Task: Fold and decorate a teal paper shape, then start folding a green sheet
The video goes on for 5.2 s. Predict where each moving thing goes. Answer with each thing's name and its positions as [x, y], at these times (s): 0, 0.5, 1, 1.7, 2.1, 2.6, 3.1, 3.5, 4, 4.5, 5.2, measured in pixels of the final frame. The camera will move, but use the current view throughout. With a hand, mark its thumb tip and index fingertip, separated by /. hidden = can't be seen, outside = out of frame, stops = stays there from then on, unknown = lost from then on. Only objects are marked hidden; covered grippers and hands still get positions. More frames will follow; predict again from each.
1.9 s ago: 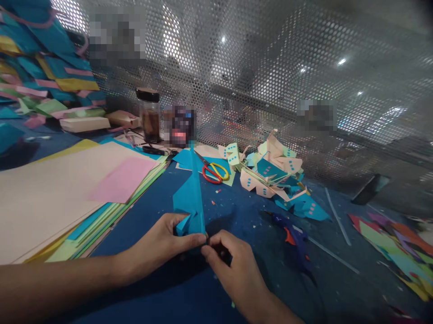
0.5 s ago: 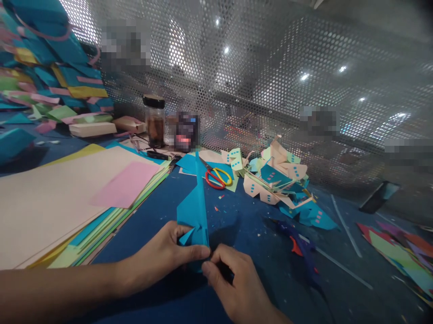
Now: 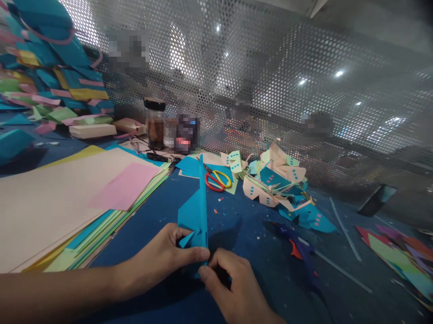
folded teal paper butterfly: [195, 227] [195, 229] [196, 226] [197, 230] [196, 227] [196, 225] [195, 224] [195, 226] [196, 233] [198, 255] [200, 269]
left hand: [212, 253]/[188, 261] [210, 257]/[186, 265] [211, 251]/[188, 260] [212, 252]/[195, 254] [212, 251]/[198, 254] [213, 250]/[194, 253] [213, 248]/[198, 252] [213, 249]/[199, 256] [214, 254]/[199, 255] [214, 275]/[195, 273] [215, 289]/[193, 283]
right hand: [204, 270]/[209, 284] [205, 268]/[212, 288] [203, 267]/[209, 286] [201, 267]/[210, 291] [193, 277]/[213, 287] [194, 276]/[213, 291] [192, 274]/[208, 294] [199, 263]/[205, 295] [202, 262]/[207, 295] [211, 253]/[212, 255] [224, 239]/[222, 244]

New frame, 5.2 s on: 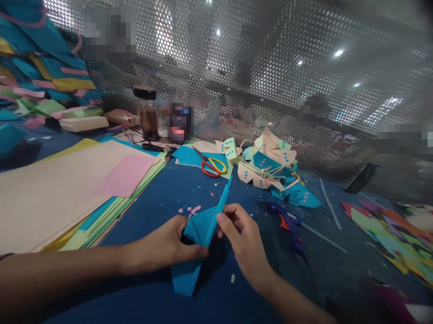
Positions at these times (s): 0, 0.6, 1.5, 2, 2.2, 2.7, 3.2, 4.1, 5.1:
folded teal paper butterfly: [198, 239] [196, 243] [186, 263] [182, 267] [183, 268] [184, 269] [181, 269] [183, 266] [188, 260]
left hand: [212, 253]/[193, 251] [210, 256]/[210, 247] [208, 228]/[194, 239] [207, 230]/[200, 240] [208, 231]/[203, 239] [208, 227]/[205, 236] [209, 234]/[205, 241] [208, 224]/[208, 233] [212, 231]/[211, 224]
right hand: [218, 214]/[217, 220] [217, 214]/[220, 221] [209, 224]/[210, 226] [211, 229]/[209, 231] [212, 231]/[206, 229] [214, 231]/[205, 228] [211, 233]/[206, 231] [213, 234]/[203, 225] [214, 225]/[211, 222]

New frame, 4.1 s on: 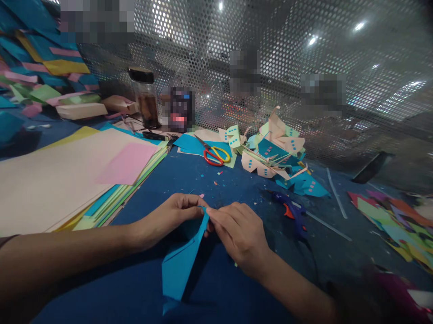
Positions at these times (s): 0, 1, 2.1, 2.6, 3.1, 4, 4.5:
folded teal paper butterfly: [187, 251] [191, 245] [188, 250] [189, 255] [192, 253] [195, 251] [198, 246]
left hand: [211, 212]/[211, 220] [215, 218]/[214, 211] [209, 213]/[204, 224] [210, 210]/[201, 224] [210, 208]/[200, 222] [212, 209]/[201, 218] [209, 205]/[203, 214]
right hand: [216, 221]/[206, 212] [217, 212]/[214, 209] [209, 215]/[211, 226] [208, 218]/[212, 230] [205, 224]/[212, 238] [202, 231]/[212, 247] [200, 232]/[211, 247]

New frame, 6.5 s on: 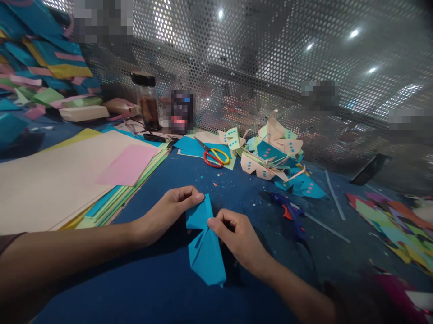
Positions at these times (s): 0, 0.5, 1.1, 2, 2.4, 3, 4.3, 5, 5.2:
folded teal paper butterfly: [205, 237] [203, 238] [206, 234] [216, 193] [217, 197] [221, 200] [214, 182] [210, 174] [208, 171]
dark blue hot glue gun: [292, 210] [292, 210] [292, 210] [292, 210] [292, 210] [292, 210] [302, 206] [315, 190] [289, 184]
left hand: [209, 195]/[196, 208] [213, 211]/[200, 215] [207, 196]/[200, 207] [200, 186]/[202, 194] [193, 177]/[201, 170] [199, 183]/[196, 190] [194, 173]/[190, 178] [190, 166]/[184, 173] [187, 163]/[182, 171]
right hand: [208, 219]/[221, 235] [205, 225]/[215, 238] [218, 213]/[214, 212] [236, 199]/[230, 197] [235, 196]/[228, 195] [243, 190]/[236, 187] [298, 216]/[305, 222] [298, 205]/[293, 208] [276, 200]/[274, 203]

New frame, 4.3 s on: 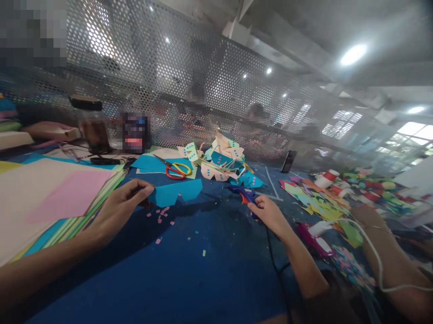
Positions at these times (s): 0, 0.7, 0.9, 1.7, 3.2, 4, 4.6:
folded teal paper butterfly: [176, 192] [171, 185] [169, 183] [170, 189] [173, 192] stops
dark blue hot glue gun: [248, 195] [246, 180] [230, 180] [217, 190] [209, 205] stops
left hand: [156, 187]/[152, 193] [151, 182]/[146, 190] [148, 179]/[144, 188] [148, 183]/[145, 192] [152, 186]/[148, 195] stops
right hand: [247, 204]/[252, 207] [237, 192]/[237, 196] [224, 193]/[225, 196] [203, 199]/[202, 200] [201, 209]/[208, 214] stops

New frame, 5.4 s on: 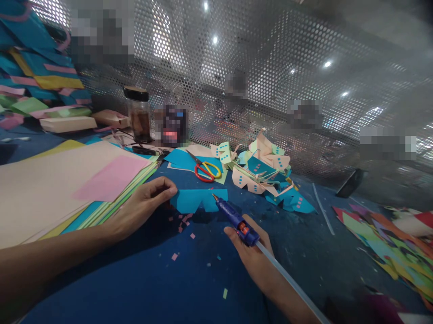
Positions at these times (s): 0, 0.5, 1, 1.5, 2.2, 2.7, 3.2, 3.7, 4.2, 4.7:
folded teal paper butterfly: [201, 199] [200, 198] [199, 193] [199, 195] [200, 194] [199, 193] [199, 191] [193, 182] stops
dark blue hot glue gun: [239, 224] [246, 225] [238, 239] [231, 248] [233, 244] [234, 242] [234, 230] [225, 209] [223, 210] [219, 216]
left hand: [179, 189]/[175, 196] [179, 187]/[174, 196] [177, 186]/[173, 193] [179, 187]/[173, 193] [179, 187]/[174, 194] [178, 186]/[173, 192] [178, 184]/[172, 191] [174, 179]/[168, 185] stops
right hand: [228, 228]/[241, 241] [230, 227]/[235, 234] [224, 254]/[232, 259] [223, 262]/[233, 265] [222, 259]/[232, 262] [222, 255]/[233, 260] [216, 247]/[213, 249] [210, 221]/[209, 240] [207, 223]/[205, 240] [202, 230]/[198, 246]

